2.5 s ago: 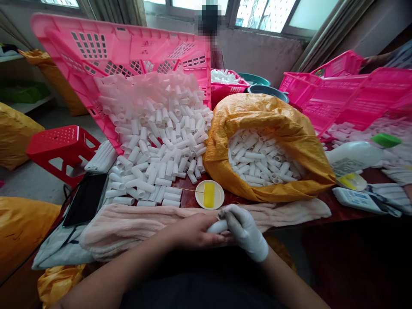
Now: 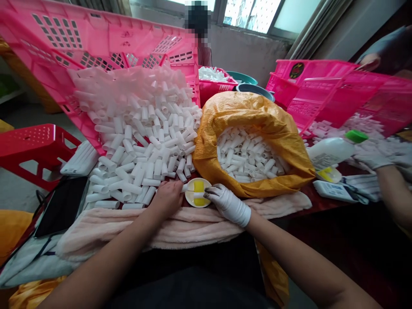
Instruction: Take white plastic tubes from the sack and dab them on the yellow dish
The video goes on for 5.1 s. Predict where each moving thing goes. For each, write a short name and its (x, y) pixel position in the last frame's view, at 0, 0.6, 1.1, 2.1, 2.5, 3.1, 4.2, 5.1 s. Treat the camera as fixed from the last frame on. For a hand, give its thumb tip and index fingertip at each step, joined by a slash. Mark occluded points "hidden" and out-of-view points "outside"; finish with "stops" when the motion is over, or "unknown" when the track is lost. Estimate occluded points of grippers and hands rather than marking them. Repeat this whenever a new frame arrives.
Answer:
white plastic tube: (200, 195) (200, 189) (204, 199) (276, 251) hidden hidden hidden hidden
white plastic tube cap: (185, 188) (186, 193) (191, 204) (256, 246) hidden hidden hidden hidden
white plastic tube cap: hidden hidden hidden hidden (166, 194) (181, 193) (180, 193) (194, 205)
white plastic tube: hidden hidden hidden hidden hidden (211, 183) (200, 192) (205, 202)
left hand: (182, 192)/(181, 191) (187, 197)/(190, 191) (197, 209)/(196, 206) (172, 207)/(178, 204) (163, 196)/(165, 195) (179, 197)/(178, 196) (178, 195)/(177, 195) (195, 207)/(192, 206)
right hand: (209, 199)/(201, 196) (213, 190)/(210, 186) (217, 197)/(215, 192) (272, 241)/(272, 236) (262, 192)/(257, 185) (217, 184)/(212, 177) (211, 194)/(202, 190) (204, 201)/(198, 197)

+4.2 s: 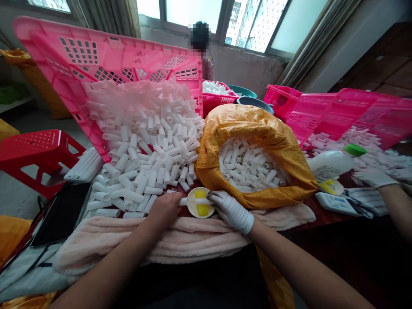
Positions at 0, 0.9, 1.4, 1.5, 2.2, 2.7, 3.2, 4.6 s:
white plastic tube cap: (183, 202) (198, 215) (206, 236) (208, 230) hidden hidden hidden hidden
white plastic tube: (203, 202) (210, 213) (214, 233) (216, 227) hidden hidden hidden hidden
left hand: (181, 203)/(180, 204) (198, 217)/(196, 216) (212, 245)/(211, 244) (209, 235)/(209, 233) (173, 193)/(179, 191) (177, 198)/(182, 188) (186, 200)/(186, 195) (183, 200)/(186, 194)
right hand: (215, 204)/(205, 199) (209, 211)/(203, 207) (213, 221)/(213, 232) (215, 215)/(214, 226) (290, 246)/(289, 243) (230, 164)/(230, 163) (210, 195)/(201, 192) (214, 198)/(211, 189)

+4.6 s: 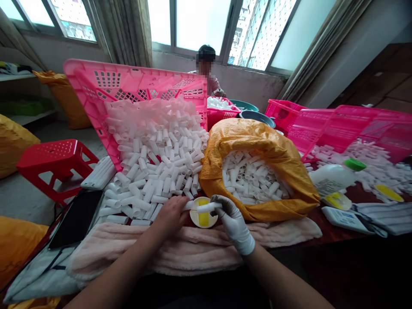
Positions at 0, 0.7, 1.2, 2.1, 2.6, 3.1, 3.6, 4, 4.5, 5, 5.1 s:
white plastic tube cap: (190, 205) (210, 232) hidden hidden hidden hidden hidden hidden hidden hidden hidden
white plastic tube: (206, 208) (220, 231) hidden hidden hidden hidden hidden hidden hidden hidden hidden
white plastic tube cap: hidden hidden (185, 189) (188, 204) (190, 205) (190, 204) (192, 206) (203, 222) (246, 247) hidden hidden
white plastic tube: hidden hidden hidden hidden (203, 210) (204, 215) (206, 214) (210, 219) (263, 251) hidden hidden
left hand: (187, 209)/(190, 203) (215, 236)/(212, 232) (187, 196)/(187, 194) (188, 208)/(186, 208) (188, 209)/(187, 204) (188, 207)/(186, 207) (188, 210)/(189, 207) (203, 225)/(199, 225) (202, 211)/(205, 209) (186, 200)/(189, 194) (182, 204)/(184, 200)
right hand: (217, 208)/(214, 199) (225, 223)/(222, 229) (289, 241)/(282, 232) unknown

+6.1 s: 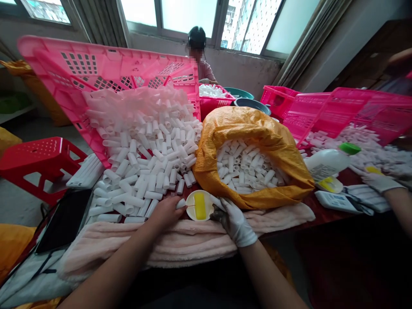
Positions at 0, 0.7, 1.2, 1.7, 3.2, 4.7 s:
white plastic tube: (216, 202) (216, 200) (215, 201) (217, 204) (211, 192) (202, 188)
right hand: (220, 197)/(214, 195) (219, 197)/(214, 193) (219, 198)/(214, 194) (223, 202)/(214, 199) (216, 195)/(213, 187) (207, 189)/(203, 184)

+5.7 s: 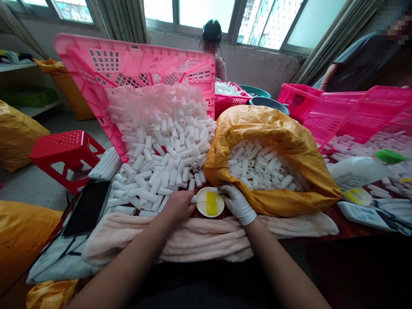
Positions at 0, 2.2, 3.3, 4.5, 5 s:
left hand: (194, 202)/(192, 203) (195, 189)/(196, 192) (190, 202)/(193, 201) stops
right hand: (220, 192)/(216, 189) (319, 290)/(313, 291) (220, 186)/(214, 181) (217, 191)/(215, 186) (219, 190)/(216, 186)

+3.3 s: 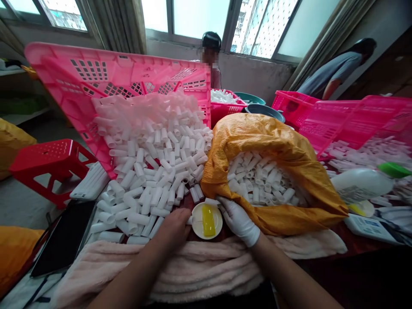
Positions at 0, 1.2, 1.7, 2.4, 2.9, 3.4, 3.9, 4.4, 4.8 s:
white plastic tube cap: (190, 220) (190, 220) (191, 219) (203, 226) (214, 248) hidden hidden hidden hidden
white plastic tube: (212, 202) (208, 208) (211, 207) (213, 227) (227, 249) hidden hidden hidden hidden
white plastic tube cap: hidden hidden hidden hidden hidden (199, 192) (186, 212) (191, 217) (190, 218)
left hand: (187, 223)/(190, 221) (188, 222)/(191, 221) (188, 222)/(191, 222) (200, 229)/(198, 228) (218, 248)/(220, 240) (197, 198)/(197, 190) (187, 219)/(188, 213) (187, 221)/(190, 221) (187, 221)/(190, 223)
right hand: (218, 204)/(212, 198) (216, 210)/(213, 203) (218, 208)/(214, 203) (214, 216)/(212, 221) (242, 247)/(236, 246) (316, 271)/(306, 260) (248, 190)/(250, 189) (219, 209)/(212, 202) (216, 208)/(210, 204)

